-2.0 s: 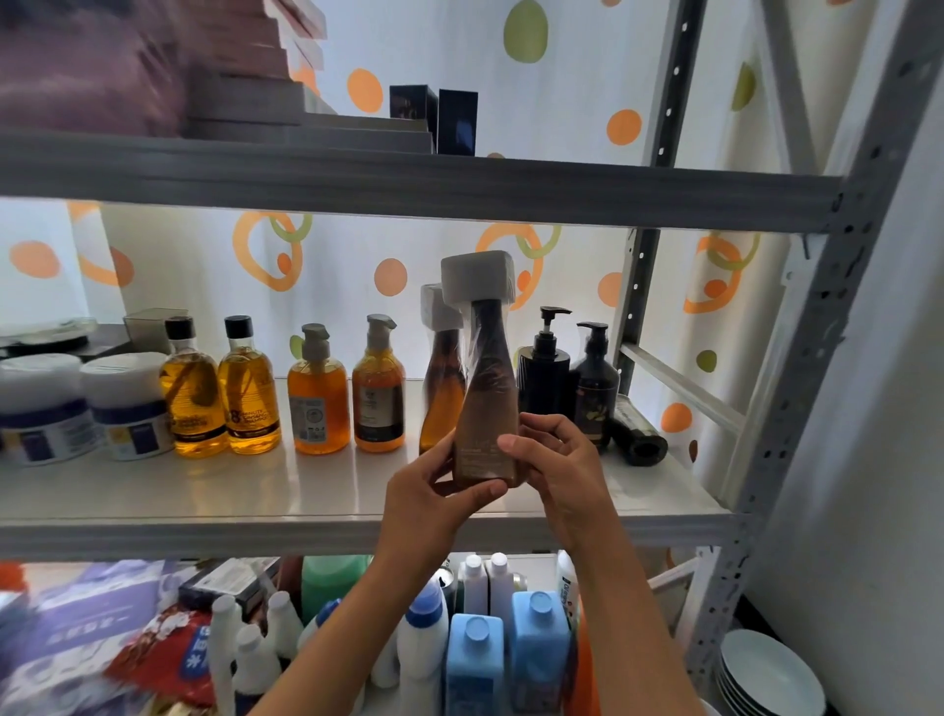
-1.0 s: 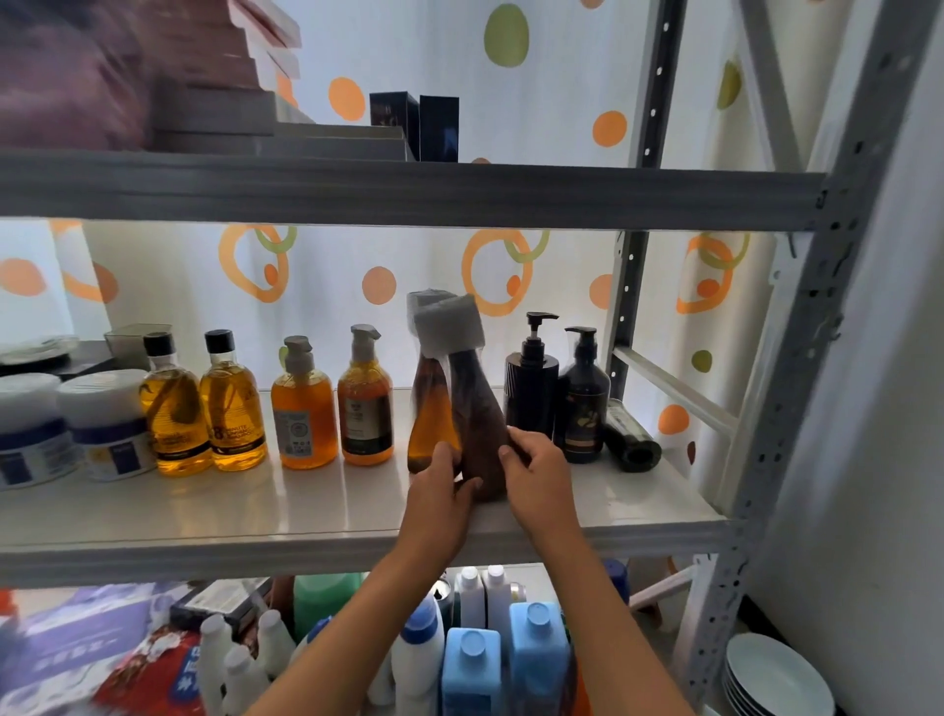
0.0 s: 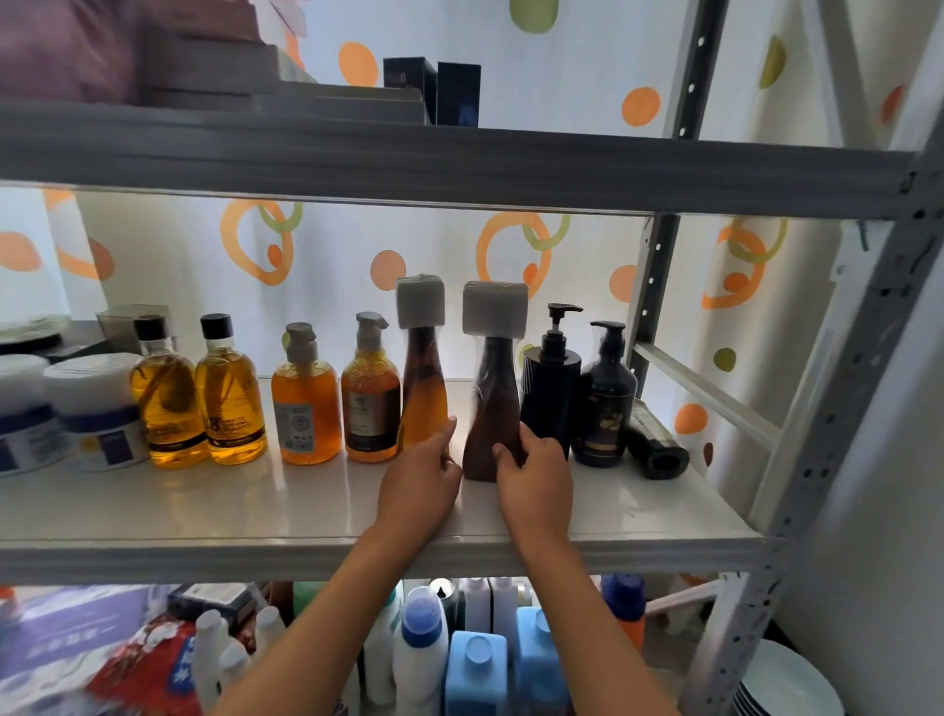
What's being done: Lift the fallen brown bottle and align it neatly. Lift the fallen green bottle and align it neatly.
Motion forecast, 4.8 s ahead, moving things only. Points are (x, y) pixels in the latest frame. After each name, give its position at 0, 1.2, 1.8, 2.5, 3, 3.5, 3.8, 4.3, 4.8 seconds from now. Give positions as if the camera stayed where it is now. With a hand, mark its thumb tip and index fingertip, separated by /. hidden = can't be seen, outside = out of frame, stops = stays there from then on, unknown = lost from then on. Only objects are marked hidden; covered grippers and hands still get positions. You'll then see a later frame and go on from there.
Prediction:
green pump bottle with white label: (653, 444) (653, 444) (653, 444) (653, 444) (653, 444) (659, 425) (660, 431) (681, 438) (701, 400)
left hand: (452, 453)/(453, 405) (466, 471)/(462, 418) (485, 456)/(480, 421) (622, 431)/(629, 418) (633, 446)/(642, 436) (637, 454)/(662, 440) (623, 457)/(644, 452) (614, 442)/(638, 442) (687, 408)/(672, 403)
right hand: (501, 439)/(515, 418) (484, 456)/(503, 409) (505, 448)/(506, 423) (665, 452)/(659, 441) (696, 447)/(687, 446) (641, 441)/(679, 446) (646, 452)/(675, 452) (663, 456)/(694, 467) (673, 452)/(717, 447)

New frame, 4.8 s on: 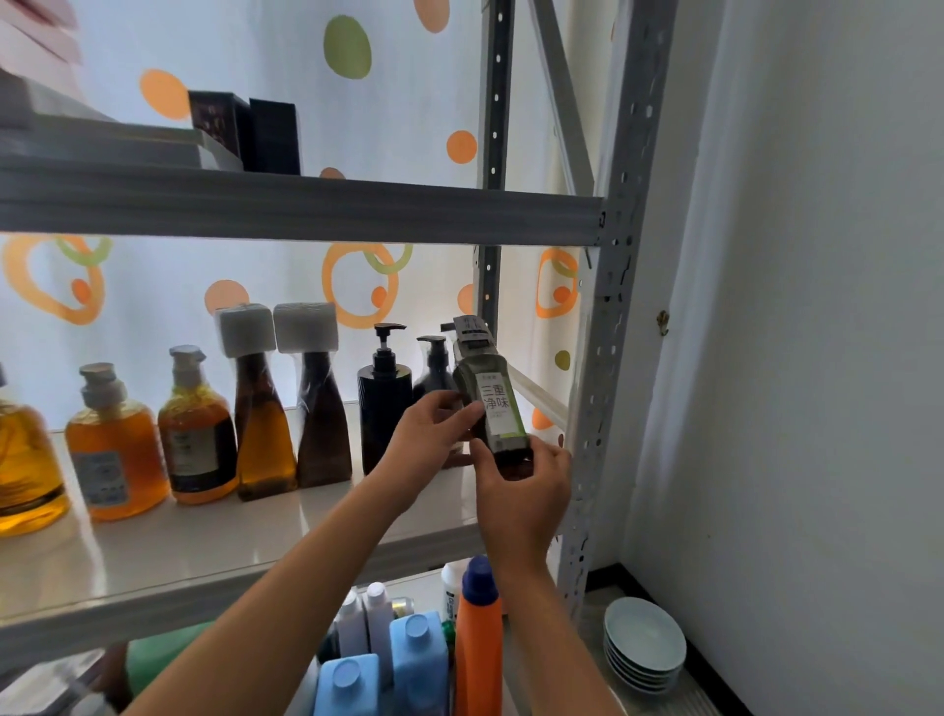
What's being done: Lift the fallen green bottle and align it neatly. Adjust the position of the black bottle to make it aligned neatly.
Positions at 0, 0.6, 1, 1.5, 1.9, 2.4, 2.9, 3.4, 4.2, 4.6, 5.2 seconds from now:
green pump bottle with white label: (490, 396) (469, 383) (470, 386) (480, 409) (495, 409) (489, 396) stops
black cylindrical pump bottle: (385, 400) (385, 400) (385, 400) (385, 400) (385, 400) (385, 400) (385, 400) (385, 400) (376, 414) (370, 414) (380, 415)
left hand: (481, 404)/(476, 401) (465, 414)/(459, 368) (460, 420)/(460, 372) (473, 446)/(462, 405) (421, 455)/(429, 430) (419, 452)/(427, 421) (432, 458)/(428, 416) (420, 455)/(433, 435) (349, 458)/(366, 435) (356, 456)/(359, 412) (352, 443)/(368, 419)
right hand: (473, 443)/(511, 433) (435, 435)/(481, 410) (435, 438)/(480, 419) (455, 460)/(471, 443) (465, 450)/(485, 442) (466, 436)/(487, 424) (466, 435)/(491, 423) (469, 421)/(495, 416) (353, 373)/(386, 370) (359, 385)/(378, 388) (362, 370)/(384, 380)

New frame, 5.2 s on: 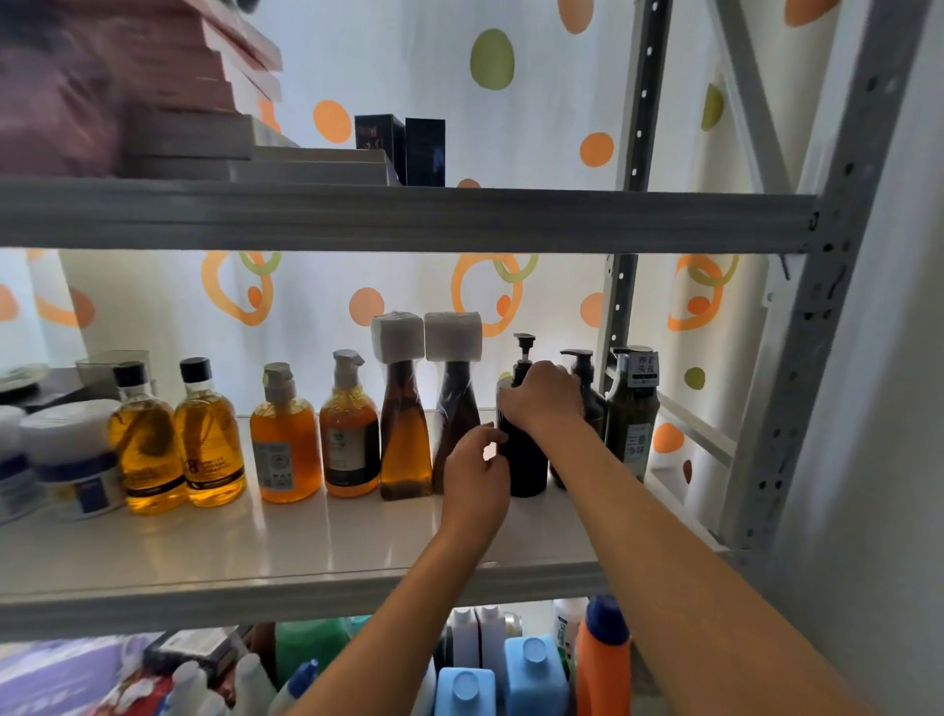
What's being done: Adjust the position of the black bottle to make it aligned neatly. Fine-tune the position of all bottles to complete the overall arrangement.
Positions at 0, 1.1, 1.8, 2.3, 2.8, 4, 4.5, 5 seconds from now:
orange pump bottle with grey label: (285, 441) (285, 441) (285, 441) (285, 441) (285, 441) (280, 439) (281, 437) (242, 445)
left hand: (492, 456)/(508, 432) (507, 468)/(513, 440) (404, 380)/(380, 363) (432, 411)/(407, 398) (428, 413)/(412, 396) (293, 467)/(271, 427) (304, 462)/(273, 446) (150, 410)/(149, 399)
right hand: (505, 382)/(525, 394) (513, 401)/(535, 389) (445, 389)/(479, 369) (452, 409)/(475, 399) (460, 410)/(483, 390) (321, 445)/(365, 393) (328, 440)/(377, 381) (216, 413)/(253, 354)

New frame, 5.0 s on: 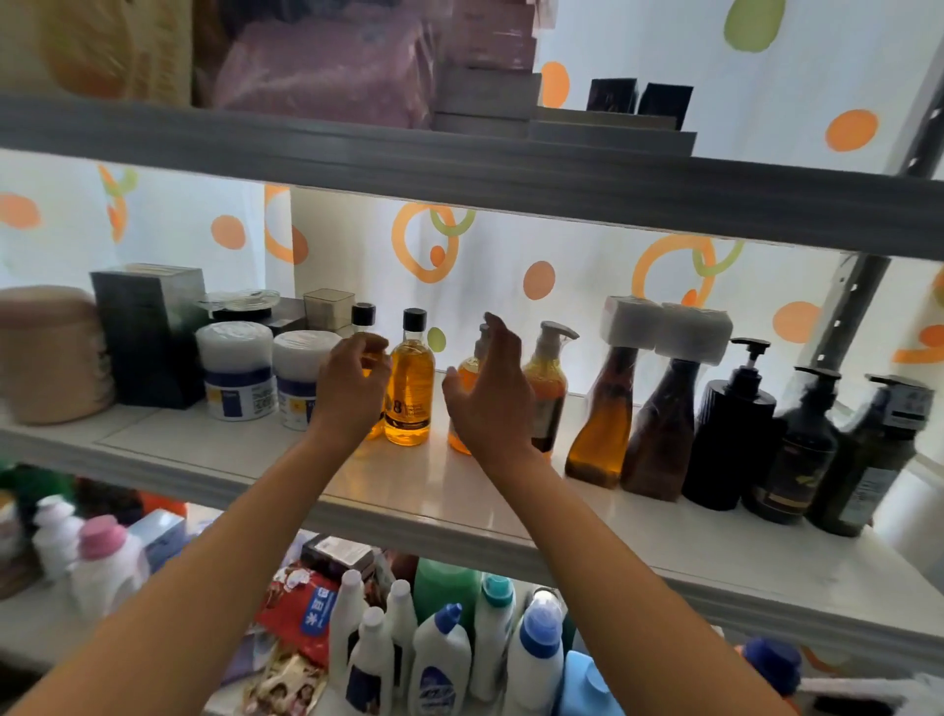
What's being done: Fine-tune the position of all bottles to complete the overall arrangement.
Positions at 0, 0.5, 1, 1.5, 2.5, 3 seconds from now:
yellow bottle with black cap and sprig inside: (366, 379) (362, 380) (368, 379) (382, 379) (382, 365) (382, 365)
white jar with blue label: (238, 371) (238, 371) (238, 371) (238, 371) (267, 376) (267, 376)
left hand: (387, 351)/(384, 341) (376, 337)/(347, 316) (381, 374)/(364, 332) (376, 373)/(366, 332) (256, 343)/(255, 333) (251, 339)/(254, 340)
right hand: (445, 366)/(485, 316) (398, 342)/(422, 316) (411, 341)/(414, 326) (408, 338)/(429, 318) (291, 363)/(305, 341) (287, 365)/(304, 346)

